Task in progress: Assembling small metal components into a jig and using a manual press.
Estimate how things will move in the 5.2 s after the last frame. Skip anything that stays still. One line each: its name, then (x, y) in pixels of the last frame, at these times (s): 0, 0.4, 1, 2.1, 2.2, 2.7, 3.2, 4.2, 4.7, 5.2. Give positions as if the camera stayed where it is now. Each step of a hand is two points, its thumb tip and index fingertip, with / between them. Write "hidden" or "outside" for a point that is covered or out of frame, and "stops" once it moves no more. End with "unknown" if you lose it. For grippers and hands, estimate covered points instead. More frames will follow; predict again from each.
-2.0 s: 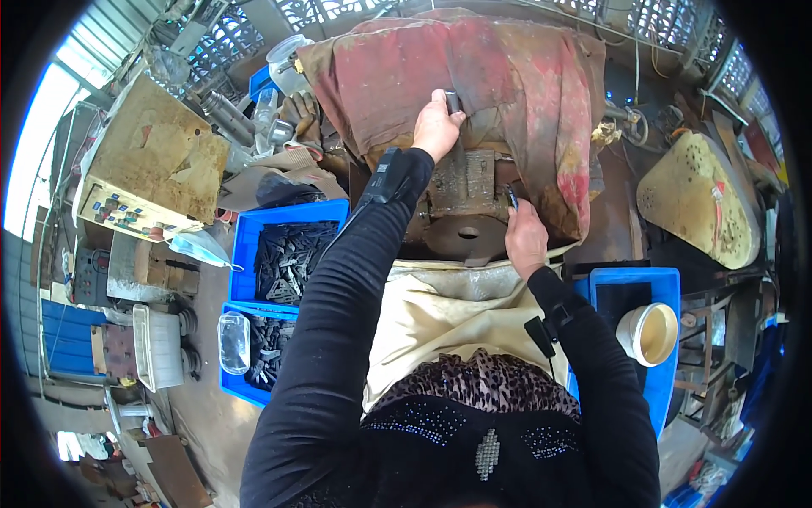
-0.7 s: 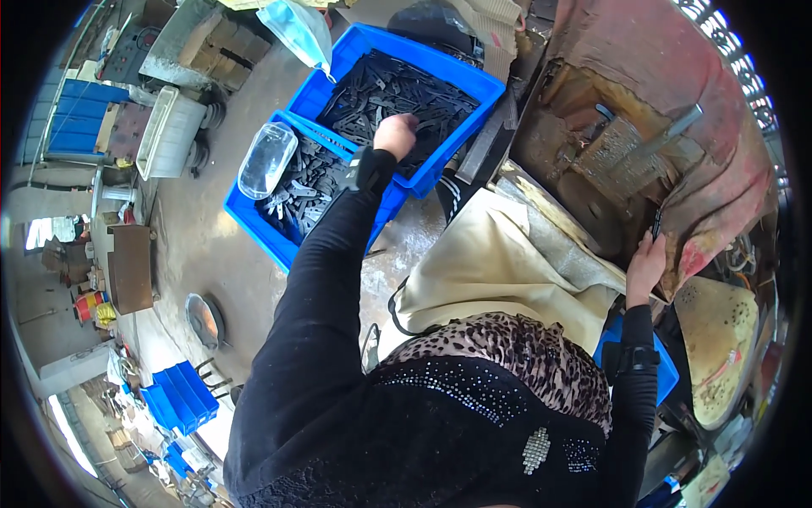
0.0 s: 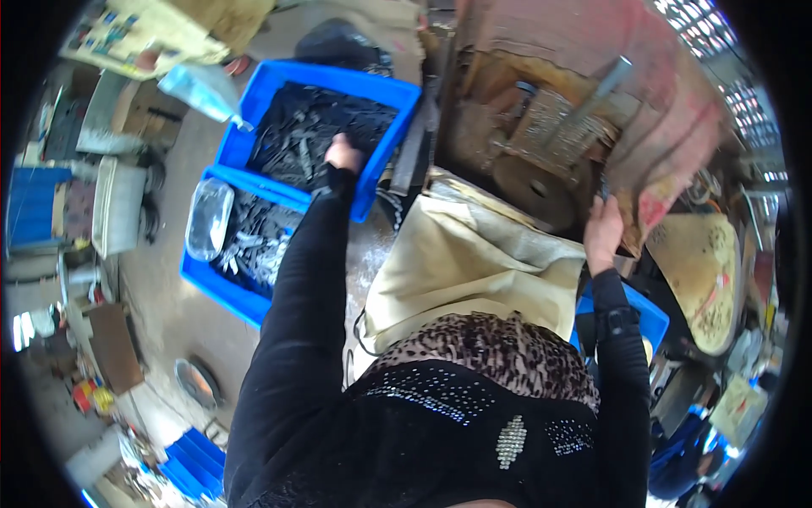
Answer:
bunch of dark metal strips: (604, 192) (594, 181) (581, 178) (582, 176) (581, 176) (582, 177) (581, 177) (580, 177) hidden hidden
single dark metal strip: (343, 137) (327, 116) (516, 121) (507, 145) stops
left hand: (352, 147)/(343, 140) (327, 109)/(329, 110) (498, 130)/(504, 111) (493, 151)/(508, 145) stops
right hand: (597, 198)/(600, 202) (586, 193)/(585, 200) (575, 191)/(576, 197) stops

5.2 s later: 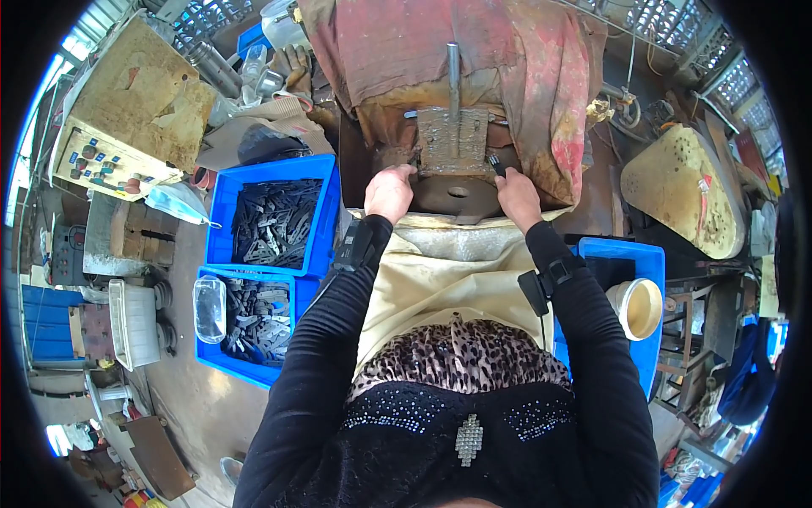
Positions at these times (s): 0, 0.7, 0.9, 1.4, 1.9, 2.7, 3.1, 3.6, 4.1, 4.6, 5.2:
hinged metal jig plate with lever handle: (454, 121) (454, 121) (453, 118) (455, 118) (455, 118) (459, 128) (461, 193) (464, 202) stops
bunch of dark metal strips: hidden (476, 43) (461, 45) (452, 36) (453, 35) (467, 61) (472, 241) (476, 265) (489, 198) (498, 177) (491, 162)
single dark metal strip: (415, 173) (421, 173) (420, 173) (420, 174) (417, 170) (407, 152) (415, 140) hidden hidden hidden hidden

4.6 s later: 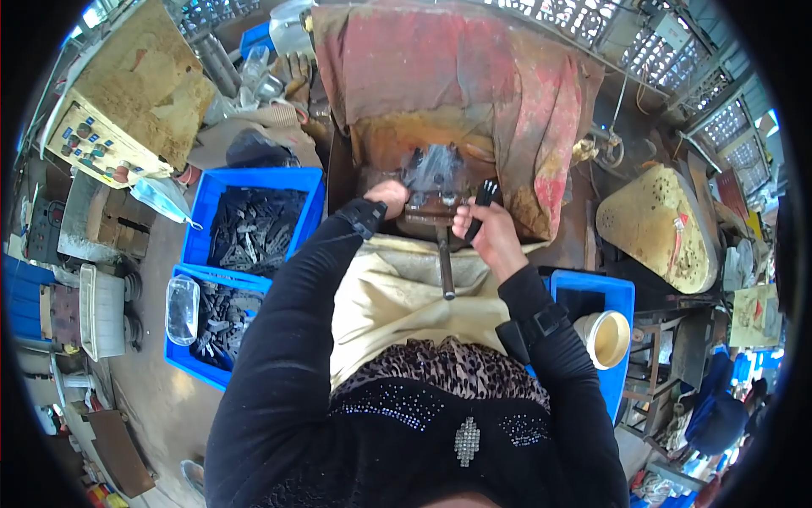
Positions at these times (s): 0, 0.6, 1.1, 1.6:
bunch of dark metal strips: (481, 207) (475, 191) (475, 196) (478, 183)
right hand: (472, 208)/(472, 201) (463, 191)/(466, 187) (463, 194)/(468, 190) (463, 179)/(466, 177)

